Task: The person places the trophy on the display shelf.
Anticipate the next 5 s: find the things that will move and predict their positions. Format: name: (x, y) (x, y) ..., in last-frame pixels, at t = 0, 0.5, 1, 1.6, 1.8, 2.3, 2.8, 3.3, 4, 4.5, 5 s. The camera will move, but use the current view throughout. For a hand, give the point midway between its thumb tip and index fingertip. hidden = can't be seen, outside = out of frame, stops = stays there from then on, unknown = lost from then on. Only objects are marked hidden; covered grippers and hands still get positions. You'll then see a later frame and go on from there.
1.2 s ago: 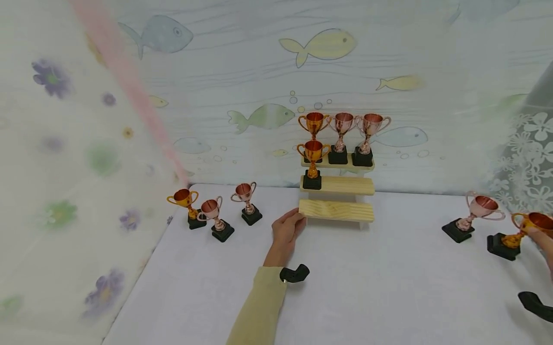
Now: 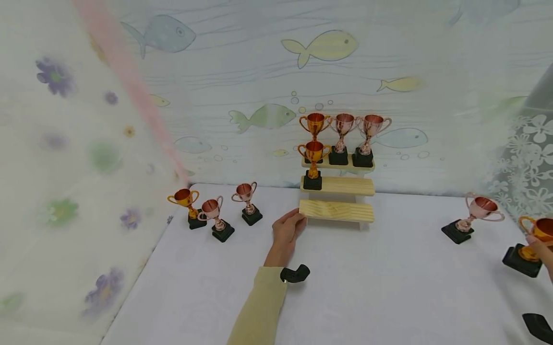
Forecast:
gold trophy with black base: (515, 242) (501, 244) (433, 233) (377, 210) (368, 205) (352, 185) (345, 177) (342, 170) stops

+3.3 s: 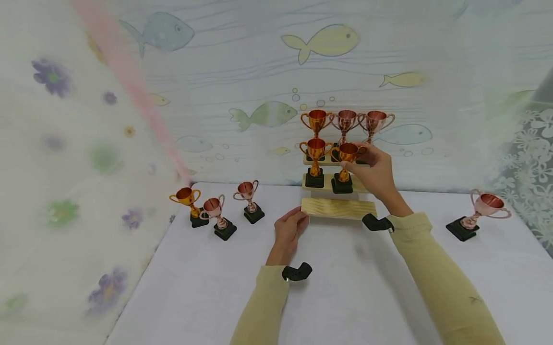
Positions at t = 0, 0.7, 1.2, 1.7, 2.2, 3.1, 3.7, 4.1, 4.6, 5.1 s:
rose-gold trophy with black base: (475, 217) (475, 217) (475, 217) (475, 217) (475, 217) (475, 217) (476, 218) (476, 217) (474, 216) (464, 210)
right hand: (343, 154) (341, 152) (340, 156) (340, 159) (383, 179) (499, 203) (481, 209) (481, 207) (477, 202) (467, 198)

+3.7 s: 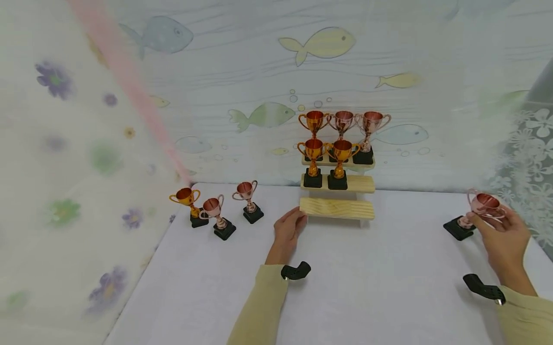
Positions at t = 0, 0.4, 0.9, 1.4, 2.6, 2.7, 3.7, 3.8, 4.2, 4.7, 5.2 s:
rose-gold trophy with black base: (471, 217) (470, 216) (469, 215) (459, 209) (399, 177) (396, 176) (370, 166) stops
right hand: (477, 208) (477, 206) (473, 201) (463, 197) (403, 166) (399, 165) (370, 153) (368, 152) (366, 151) (366, 160) (383, 182)

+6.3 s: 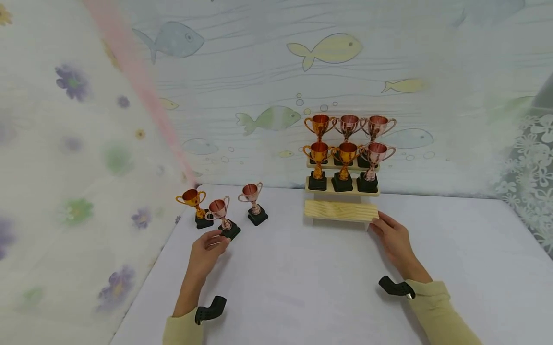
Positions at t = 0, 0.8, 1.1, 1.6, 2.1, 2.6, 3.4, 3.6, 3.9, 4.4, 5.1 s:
rose-gold trophy with black base: (224, 220) (223, 221) (223, 220) (223, 220) (221, 222) (263, 221) (342, 208) (351, 204) (354, 198) (365, 195) (370, 196)
left hand: (224, 235) (215, 212) (214, 208) (216, 209) (213, 209) (253, 208) (340, 198) (350, 192) (357, 184) (369, 181) (372, 181)

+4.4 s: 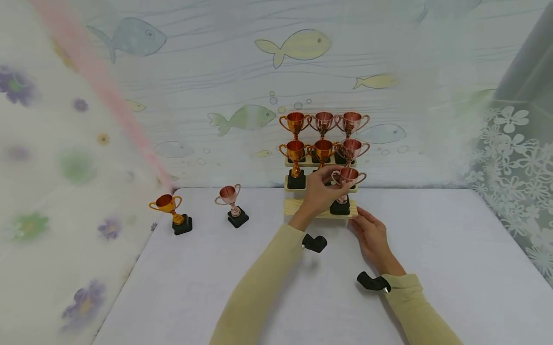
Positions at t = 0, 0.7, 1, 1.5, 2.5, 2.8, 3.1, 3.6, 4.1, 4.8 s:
rose-gold trophy with black base: (233, 206) (233, 206) (233, 206) (233, 206) (233, 206) (233, 206) (231, 207) (233, 206) (232, 208) (247, 214)
left hand: (345, 177) (349, 178) (348, 178) (325, 194) (220, 213) (224, 201) (225, 196) (228, 195) (227, 196) (242, 201)

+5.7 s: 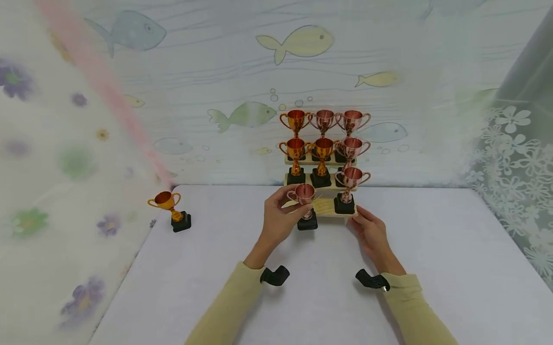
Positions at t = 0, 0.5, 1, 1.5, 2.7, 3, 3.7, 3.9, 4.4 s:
rose-gold trophy with black base: (306, 207) (319, 195) (320, 191) stops
left hand: (303, 196) (318, 185) (318, 180) (321, 179) (239, 210) (185, 215) (159, 192) (163, 192) (157, 196)

